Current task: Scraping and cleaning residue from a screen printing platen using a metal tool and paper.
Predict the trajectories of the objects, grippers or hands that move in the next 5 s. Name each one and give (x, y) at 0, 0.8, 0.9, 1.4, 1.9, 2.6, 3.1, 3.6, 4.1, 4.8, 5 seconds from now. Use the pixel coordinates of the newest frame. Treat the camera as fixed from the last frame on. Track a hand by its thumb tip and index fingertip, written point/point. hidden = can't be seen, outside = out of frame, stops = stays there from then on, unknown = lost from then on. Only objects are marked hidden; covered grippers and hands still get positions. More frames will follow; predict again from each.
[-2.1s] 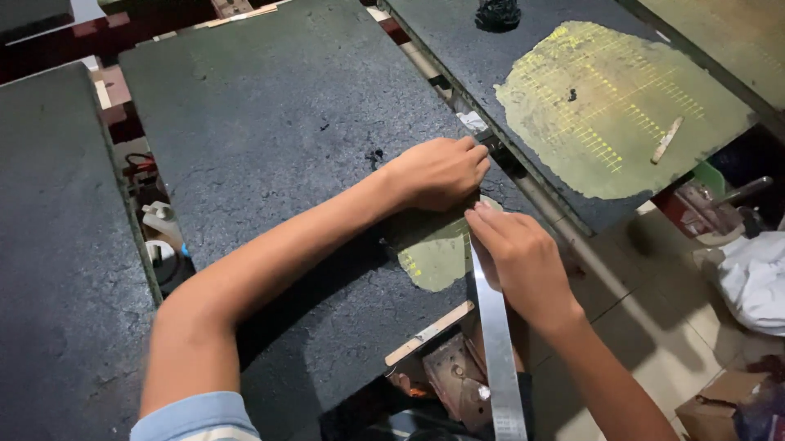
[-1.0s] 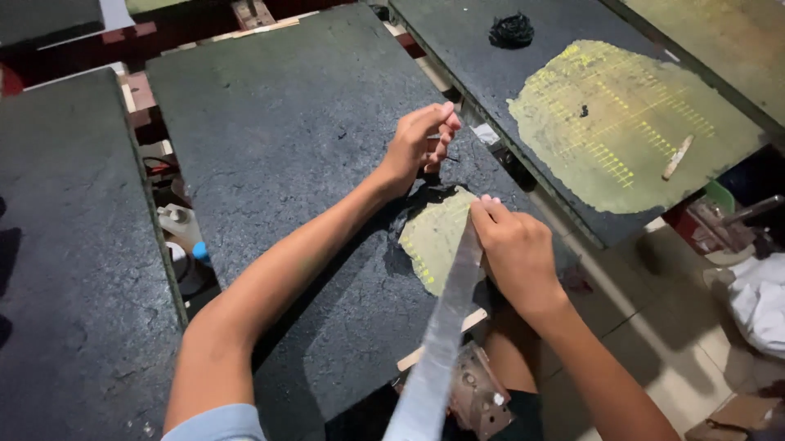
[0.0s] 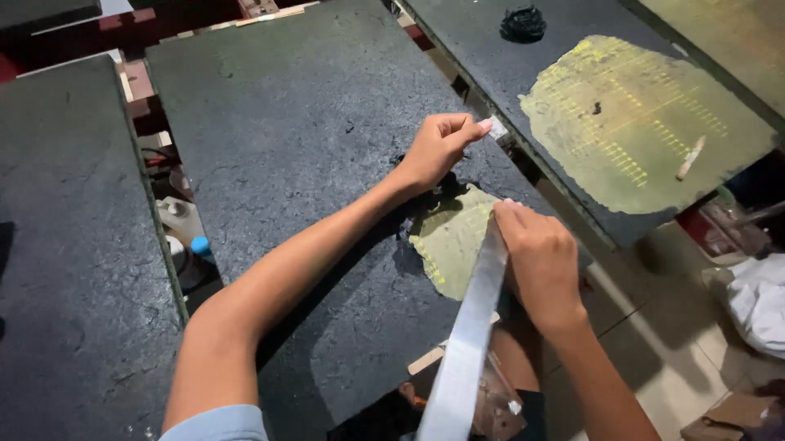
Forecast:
long steel ruler: (465, 349) (454, 337) (435, 338) (414, 333) (454, 332) (519, 329) (477, 333) (448, 336) (527, 353) (571, 349) (538, 340)
left hand: (491, 124)/(461, 146) (487, 129)/(458, 150) (487, 130)/(458, 149) (468, 93)/(456, 138) (471, 97)/(464, 136) (495, 191)/(493, 184) (494, 191)/(491, 178) (486, 142)/(482, 141) (483, 141)/(481, 139) (493, 153)/(494, 146) (468, 126)/(468, 123)
right hand: (511, 213)/(500, 214) (488, 201)/(480, 196) (485, 198)/(479, 193) (482, 198)/(476, 188) (524, 173)/(513, 162) (506, 222)/(505, 209) (506, 213)/(502, 201) (507, 210)/(501, 203) (509, 211)/(503, 199) (510, 215)/(507, 216) (492, 225)/(486, 213)

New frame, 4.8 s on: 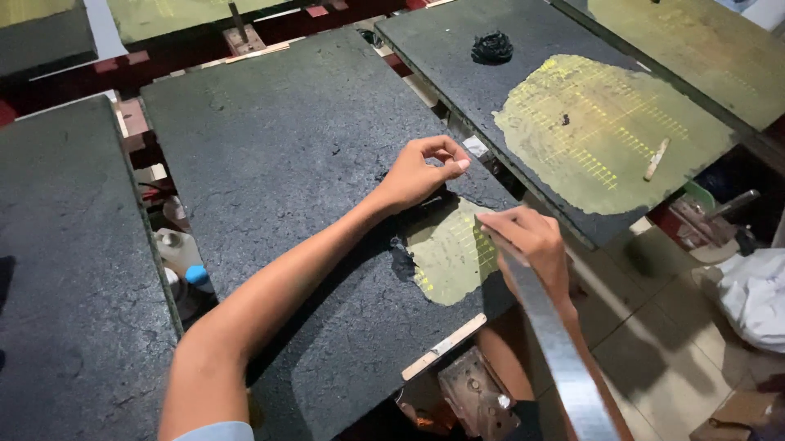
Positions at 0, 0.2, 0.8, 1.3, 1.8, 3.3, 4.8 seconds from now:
long steel ruler: (554, 343) (523, 338) (584, 252) (662, 240) (677, 233) (676, 220) (677, 217)
left hand: (466, 165)/(467, 158) (442, 142)/(443, 140) (476, 192)/(486, 176) (489, 207)/(483, 204) (480, 197)/(483, 189) stops
right hand: (487, 221)/(485, 222) (471, 231)/(466, 221) (503, 192)/(489, 193) (547, 167)/(540, 162) (544, 169)/(539, 163) (556, 171)/(549, 164) (553, 174)/(547, 165)

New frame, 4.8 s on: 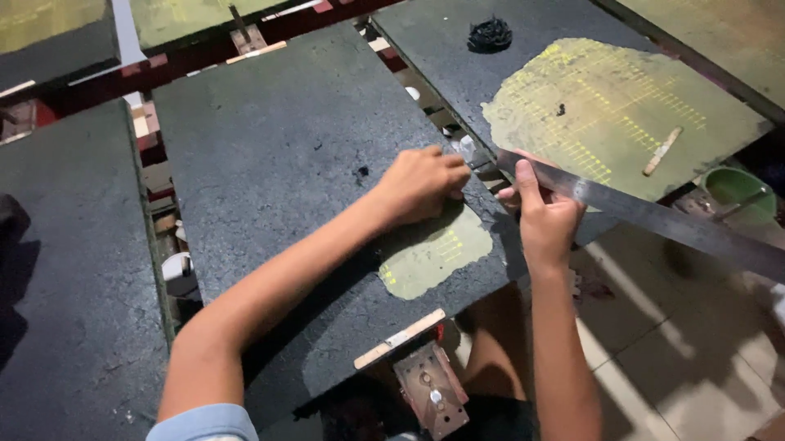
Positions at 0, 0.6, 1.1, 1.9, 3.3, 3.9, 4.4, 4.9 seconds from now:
long steel ruler: (650, 214) (642, 204) (629, 212) (629, 208) (626, 233) (534, 304) (507, 313) (482, 316)
left hand: (459, 194)/(453, 184) (452, 151)/(453, 133) (458, 197)/(447, 182) (448, 147)/(450, 136) (458, 205)/(460, 190) (461, 190)/(452, 185) (464, 188)/(456, 182) (464, 185)/(457, 179)
right hand: (521, 167)/(517, 157) (524, 164)/(520, 154) (517, 166)/(512, 157) (518, 163)/(512, 154) (517, 172)/(528, 178) (458, 223)/(450, 221) (468, 225)/(454, 216) (456, 214)/(449, 211)

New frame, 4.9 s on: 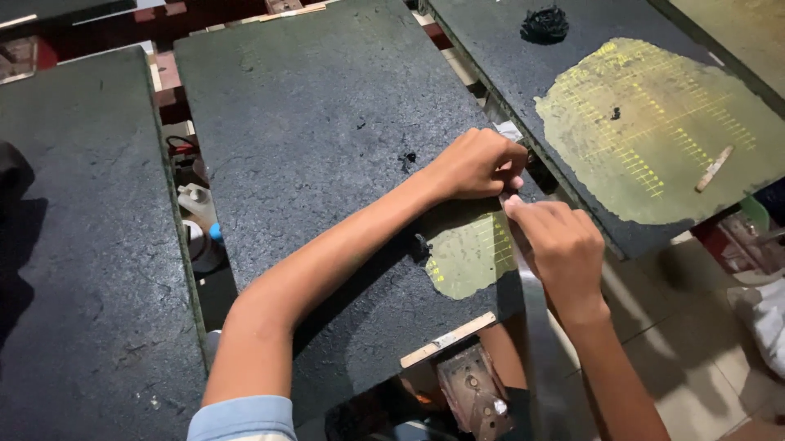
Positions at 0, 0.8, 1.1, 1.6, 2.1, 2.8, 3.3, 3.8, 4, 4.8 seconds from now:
long steel ruler: (537, 325) (589, 334) (587, 344) (562, 340) (557, 328) (550, 325) (552, 337) (589, 380) (609, 387) (659, 370)
left hand: (521, 184)/(513, 177) (530, 208)/(532, 187) (527, 199)/(525, 189) (524, 194)/(518, 186) (524, 187)/(521, 183) (525, 184)/(522, 181) (528, 185)/(526, 177) (534, 125)/(523, 114) (466, 222)/(408, 206) (430, 188)/(379, 219)
right hand: (517, 215)/(510, 210) (541, 253)/(546, 257) (535, 254)/(541, 257) (519, 240)/(516, 233) (516, 218)/(514, 208) (519, 217)/(517, 207) (530, 255)/(530, 241) (577, 294)/(539, 265) (588, 289)/(592, 230) (534, 258)/(513, 222)

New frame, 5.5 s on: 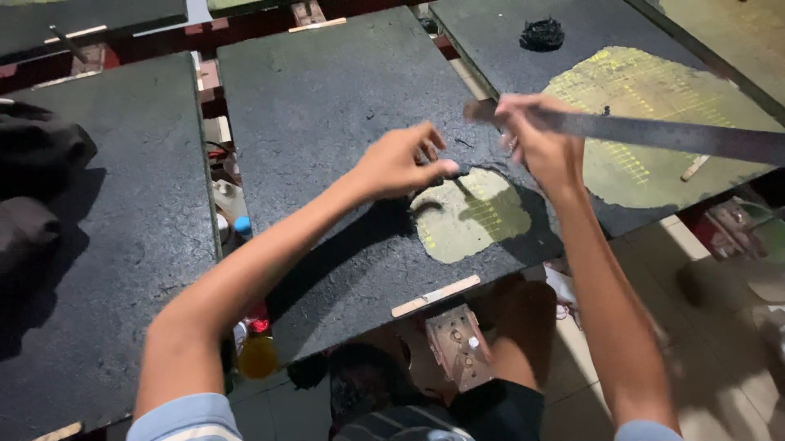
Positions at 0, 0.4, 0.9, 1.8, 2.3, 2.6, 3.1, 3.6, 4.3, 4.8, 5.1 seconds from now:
long steel ruler: (632, 131) (586, 138) (630, 150) (607, 165) (588, 129) (577, 121) (562, 120) (594, 144) (593, 177) (600, 183) (567, 175)
left hand: (457, 172)/(441, 149) (451, 178)/(435, 164) (434, 119)/(435, 142) (446, 150)/(437, 153) (439, 148)/(432, 149) (438, 147)/(428, 135) (438, 146)/(426, 132) (438, 144)/(432, 137) (429, 163)/(396, 157) (417, 186)/(391, 188) (412, 181)/(390, 186)
right hand: (501, 105)/(499, 103) (519, 81)/(496, 95) (534, 79)/(512, 93) (530, 107)/(528, 87) (476, 170)/(485, 161) (470, 166)/(481, 164) (465, 168)/(482, 167) (499, 150)/(517, 152) (475, 153)/(476, 147) (465, 172)/(464, 173) (448, 178)/(447, 191)

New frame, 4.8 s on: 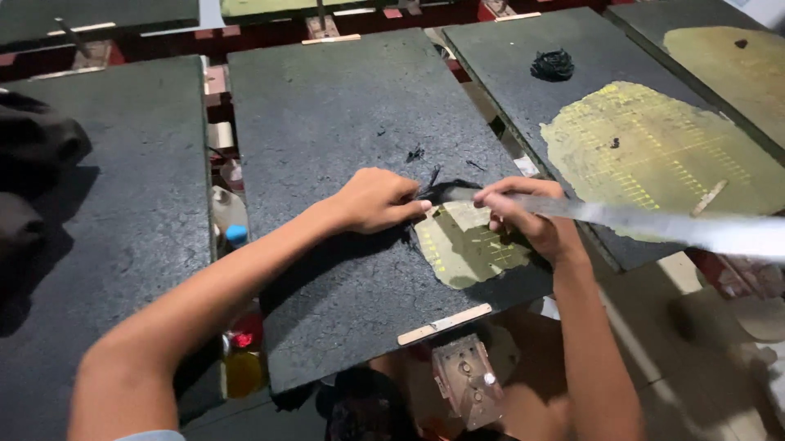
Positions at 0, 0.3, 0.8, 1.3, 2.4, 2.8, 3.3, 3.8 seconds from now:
long steel ruler: (626, 217) (591, 206) (523, 123) (527, 133) (591, 135) (657, 201) (574, 211) (582, 223)
left hand: (429, 207)/(400, 207) (424, 201)/(400, 205) (418, 199)/(396, 208) (415, 197)/(395, 206) (417, 201)/(398, 208) (460, 208)/(423, 181) (474, 182)/(450, 180) (470, 169)/(430, 175)
right hand: (483, 196)/(480, 197) (465, 201)/(462, 214) (443, 199)/(446, 199) (455, 191)/(455, 187) (523, 147)/(524, 136) (549, 110)/(546, 112) (517, 135)/(517, 107) (549, 168)/(506, 122)

